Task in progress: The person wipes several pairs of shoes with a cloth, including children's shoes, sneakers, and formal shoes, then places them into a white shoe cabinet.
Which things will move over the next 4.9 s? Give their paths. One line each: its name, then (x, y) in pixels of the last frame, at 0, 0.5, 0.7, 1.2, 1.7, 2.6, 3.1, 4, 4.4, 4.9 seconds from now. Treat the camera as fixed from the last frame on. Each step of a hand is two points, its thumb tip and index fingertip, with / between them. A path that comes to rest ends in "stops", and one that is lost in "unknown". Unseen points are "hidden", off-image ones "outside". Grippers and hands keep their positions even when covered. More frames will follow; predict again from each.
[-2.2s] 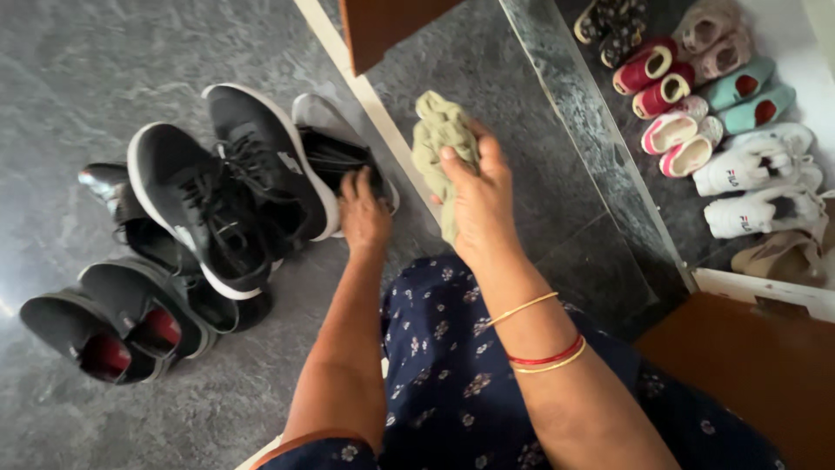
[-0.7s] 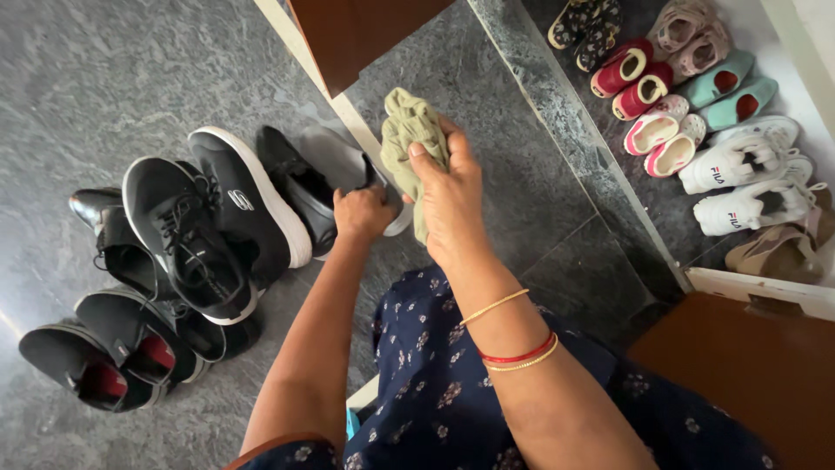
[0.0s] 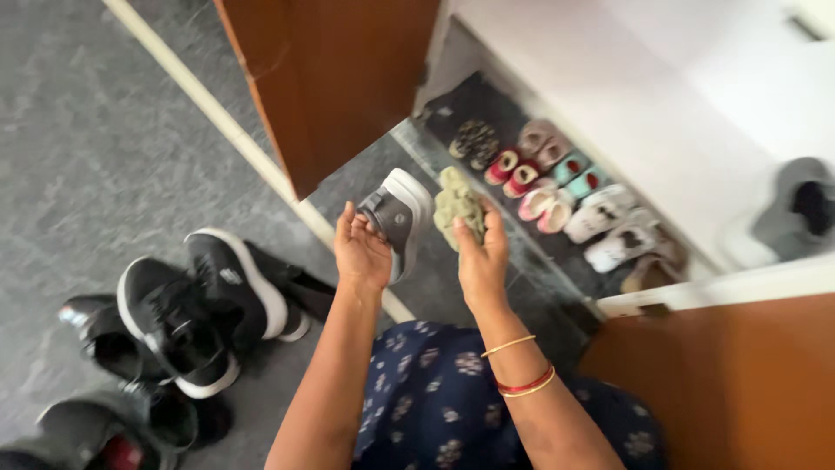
olive green cloth: (457, 209) (590, 195) (616, 188) (591, 197) (501, 233) (527, 281) (606, 243) (718, 255) (708, 256) (510, 229)
gray slip-on sneaker: (398, 219) (523, 178) (507, 181) (505, 146) (506, 168) (557, 167) (697, 139) (778, 184) (775, 196) (775, 196)
left hand: (348, 208)/(368, 210) (507, 168)/(534, 158) (530, 171)/(544, 176) (549, 223)/(539, 206) (493, 167)/(495, 159) (538, 186)/(532, 197) (627, 206)/(629, 184) (687, 240)/(717, 188) (683, 236)/(699, 201) (367, 269)/(357, 253)
right hand: (457, 218)/(468, 193) (569, 214)/(592, 194) (601, 203)/(629, 184) (583, 204)/(610, 181) (492, 239)/(505, 213) (519, 293)/(536, 244) (601, 248)/(621, 240) (707, 259)/(738, 253) (706, 255)/(732, 259) (521, 226)/(517, 199)

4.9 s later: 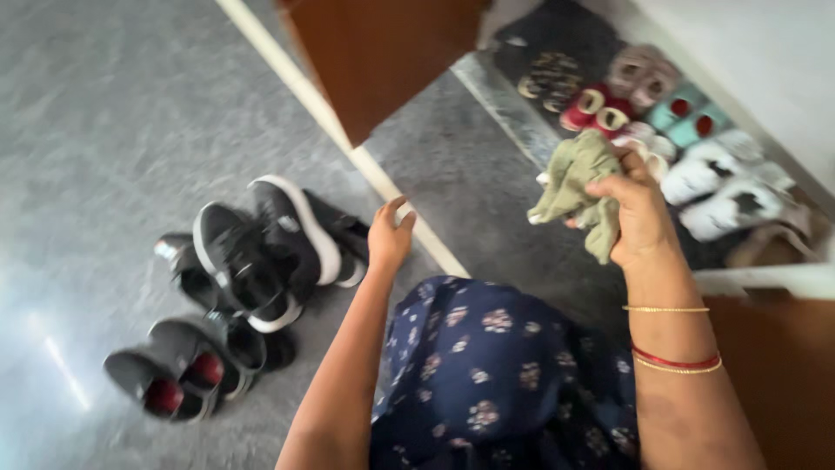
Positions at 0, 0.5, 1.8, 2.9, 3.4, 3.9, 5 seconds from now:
olive green cloth: (578, 185) (334, 221) (319, 215) (692, 210) (628, 202) (663, 146) (616, 188)
black lace-up sneaker with white sole: (294, 232) (294, 232) (293, 161) (687, 103) (584, 98) (640, 161) (572, 177)
left hand: (412, 214)/(404, 197) (289, 262)/(284, 254) (332, 238)/(328, 229) (600, 166)/(620, 171) (556, 119)/(578, 109) (593, 158)/(634, 165) (607, 247)/(606, 215)
right hand: (593, 184)/(593, 148) (335, 226)/(343, 194) (329, 230)/(326, 200) (668, 205)/(723, 202) (618, 206)/(657, 180) (629, 201)/(652, 155) (627, 213)/(629, 185)

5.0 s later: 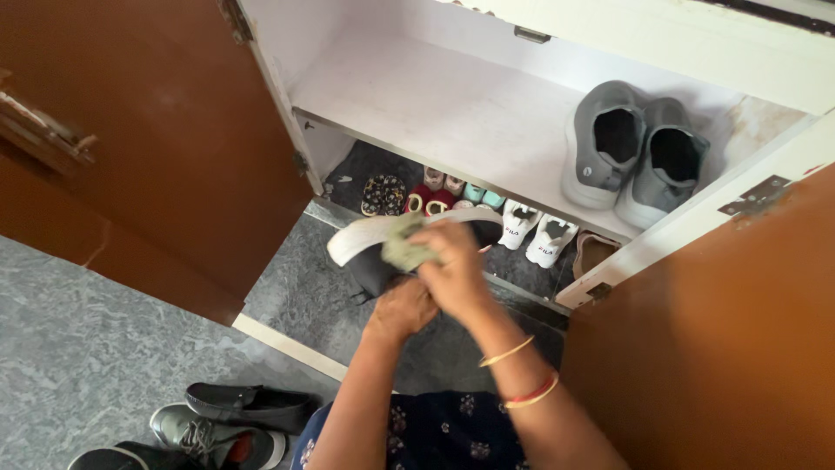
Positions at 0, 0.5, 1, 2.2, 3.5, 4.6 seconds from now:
olive green cloth: (407, 245) (500, 206) (476, 202) (457, 197) (519, 232) (513, 219)
black lace-up sneaker with white sole: (398, 248) (408, 241) (417, 242) (422, 223) (505, 151) (540, 120)
left hand: (447, 285)/(439, 263) (446, 284)/(445, 259) (459, 287)/(455, 261) (387, 233)/(422, 223) (475, 223)/(449, 186) (516, 173)/(516, 130)
right hand: (426, 258)/(411, 240) (501, 218)/(500, 197) (488, 220)/(484, 201) (462, 229)/(464, 201) (515, 214)/(519, 207) (510, 205)/(519, 193)

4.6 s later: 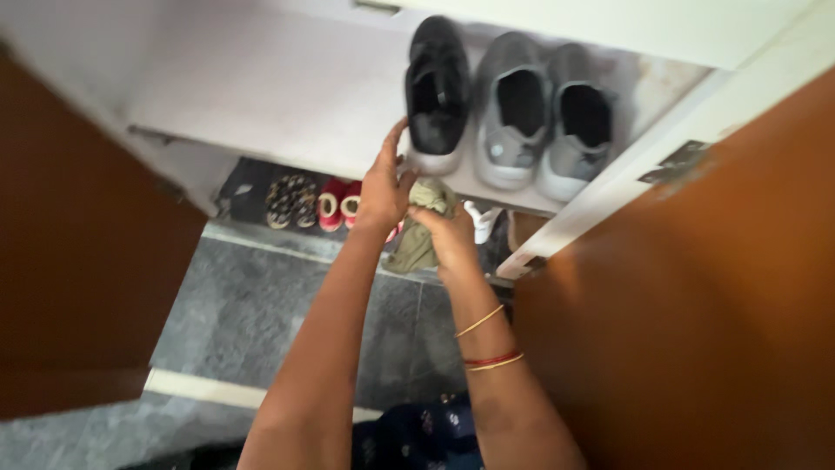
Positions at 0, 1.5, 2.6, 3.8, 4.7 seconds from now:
olive green cloth: (423, 222) outside (142, 344) (240, 361) (352, 238)
black lace-up sneaker with white sole: hidden outside outside (313, 298) (247, 332)
left hand: (415, 168)/(402, 120) outside (120, 405)/(154, 367) (358, 310)/(358, 299) (287, 312)/(298, 283)
right hand: (414, 208)/(424, 189) outside (197, 365)/(149, 347) (273, 363)/(250, 366) (372, 266)/(359, 233)

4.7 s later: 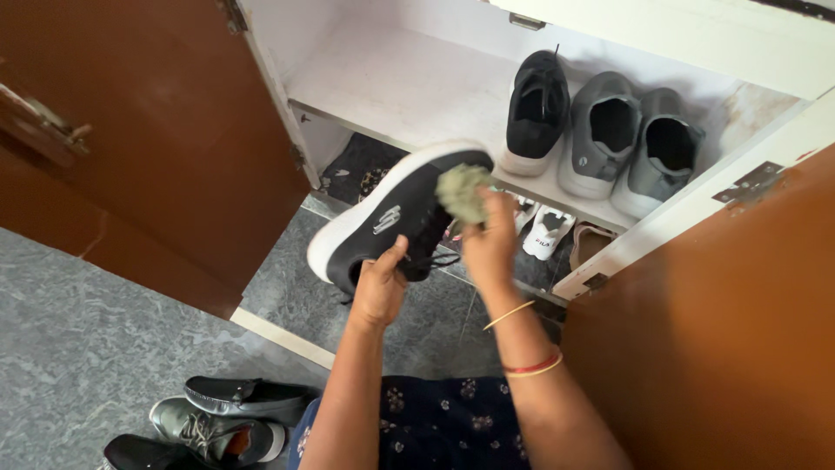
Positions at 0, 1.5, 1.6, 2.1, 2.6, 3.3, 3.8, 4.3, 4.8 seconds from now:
olive green cloth: (463, 192) (481, 229) (485, 218) (504, 176) (503, 168) (511, 150) (526, 148) (284, 289) (216, 403)
black lace-up sneaker with white sole: (398, 219) (456, 113) (458, 116) (460, 134) (470, 114) (476, 115) (501, 97) stops
left hand: (399, 238)/(407, 221) (442, 83)/(469, 74) (454, 80)/(475, 75) (464, 185)/(441, 119) (474, 154)/(475, 107) (480, 149)/(468, 116) (467, 170)/(445, 125) (260, 293)/(279, 265) (201, 408)/(234, 378)
right hand: (471, 221)/(473, 186) (495, 244)/(491, 220) (499, 236)/(502, 208) (516, 204)/(529, 138) (523, 185)/(531, 125) (522, 169)/(538, 124) (532, 167)/(556, 135) (309, 323)/(292, 292) (229, 411)/(205, 394)

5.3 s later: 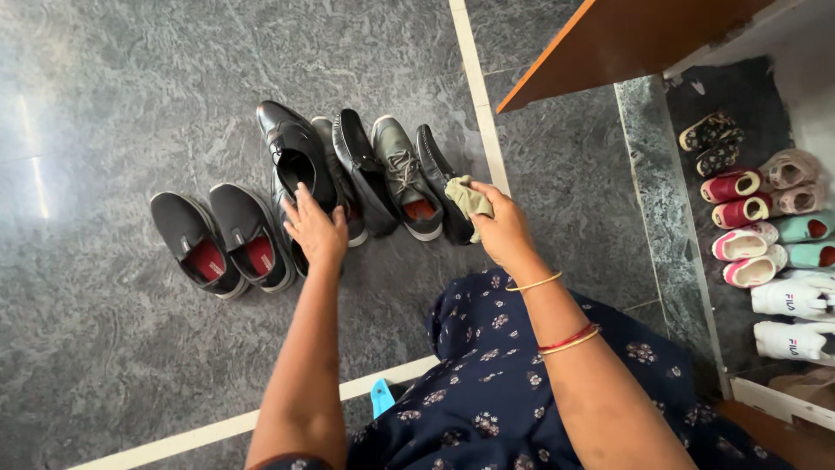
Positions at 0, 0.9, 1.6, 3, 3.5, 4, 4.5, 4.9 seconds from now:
olive green cloth: (467, 200) (549, 177) outside outside outside outside outside outside
black leather formal shoe: (295, 154) (512, 140) outside outside outside outside outside outside
left hand: (340, 210)/(300, 185) (438, 253)/(448, 245) (683, 323)/(720, 331) outside outside outside outside (789, 338)/(807, 280)
right hand: (472, 213)/(471, 183) (585, 158)/(562, 143) outside outside outside outside outside (810, 340)/outside

